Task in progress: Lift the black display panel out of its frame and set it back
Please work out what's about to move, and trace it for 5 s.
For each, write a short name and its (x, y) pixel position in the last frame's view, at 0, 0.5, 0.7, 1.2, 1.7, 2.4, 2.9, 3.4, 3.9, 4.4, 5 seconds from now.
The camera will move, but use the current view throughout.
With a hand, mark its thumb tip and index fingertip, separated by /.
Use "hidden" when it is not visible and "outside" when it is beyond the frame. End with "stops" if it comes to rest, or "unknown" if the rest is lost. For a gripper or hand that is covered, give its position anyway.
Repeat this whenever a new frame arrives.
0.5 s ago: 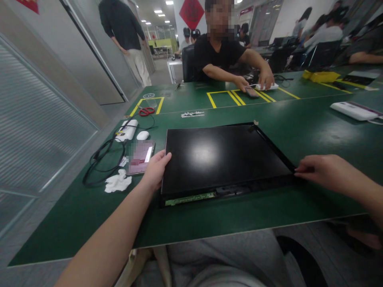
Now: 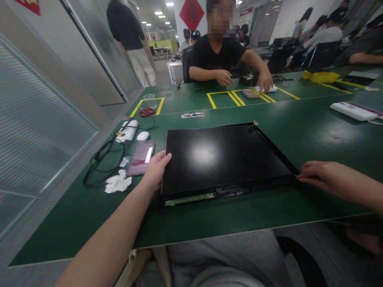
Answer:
left hand: (175, 156)/(176, 151) (176, 155)/(176, 151) (176, 155)/(175, 151) (175, 156)/(176, 150) (175, 156)/(175, 151) (173, 155)/(170, 146) (173, 155)/(167, 147) (173, 158)/(170, 151) (173, 161)/(172, 154) (173, 161)/(172, 156) (192, 190)/(199, 175)
right hand: (298, 178)/(301, 184) (299, 180)/(301, 182) (298, 179)/(303, 183) (287, 137)/(289, 138) (274, 149)/(272, 147) (274, 151)/(269, 148) (274, 152)/(269, 149) (275, 151)/(270, 148) stops

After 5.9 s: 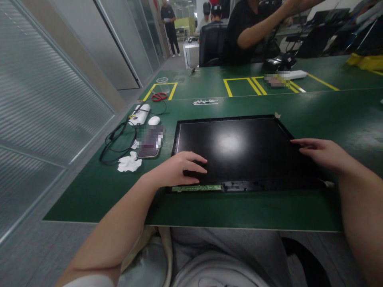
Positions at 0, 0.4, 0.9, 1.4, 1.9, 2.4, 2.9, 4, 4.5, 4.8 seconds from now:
left hand: (200, 181)/(209, 176) (199, 181)/(207, 172) (182, 147)/(175, 136) (177, 144)/(170, 136) (190, 155)/(188, 144) (183, 154)/(182, 143) (180, 147)/(177, 131) (181, 138)/(179, 132) (185, 139)/(184, 137) (191, 147)/(186, 137)

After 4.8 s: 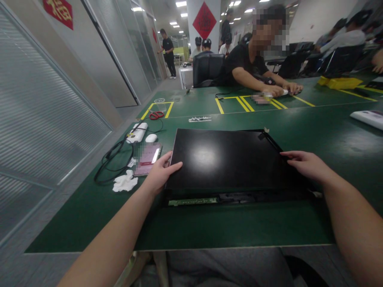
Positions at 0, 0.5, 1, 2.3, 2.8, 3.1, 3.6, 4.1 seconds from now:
black display panel: (227, 160) (227, 158) (229, 153) (283, 128) (320, 123) (330, 129) (323, 131) (314, 133)
left hand: (186, 164)/(182, 153) (185, 163)/(181, 148) (184, 162)/(179, 144) (184, 162)/(185, 162) (190, 170)/(192, 170) stops
right hand: (286, 161)/(279, 156) (284, 159)/(280, 154) (283, 153)/(286, 151) (364, 140)/(334, 122) (363, 141)/(354, 126) (356, 145)/(360, 144) (343, 147)/(350, 145) (329, 150)/(333, 147)

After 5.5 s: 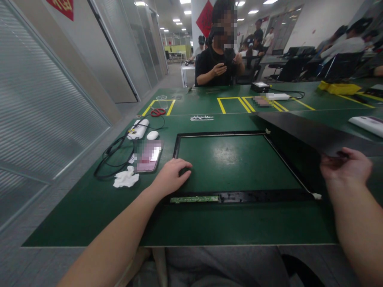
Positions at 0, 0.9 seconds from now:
black display panel: (319, 133) (259, 141)
left hand: (191, 171)/(194, 170) (167, 142)/(180, 144)
right hand: (338, 150)/(346, 147) (326, 154)/(326, 143)

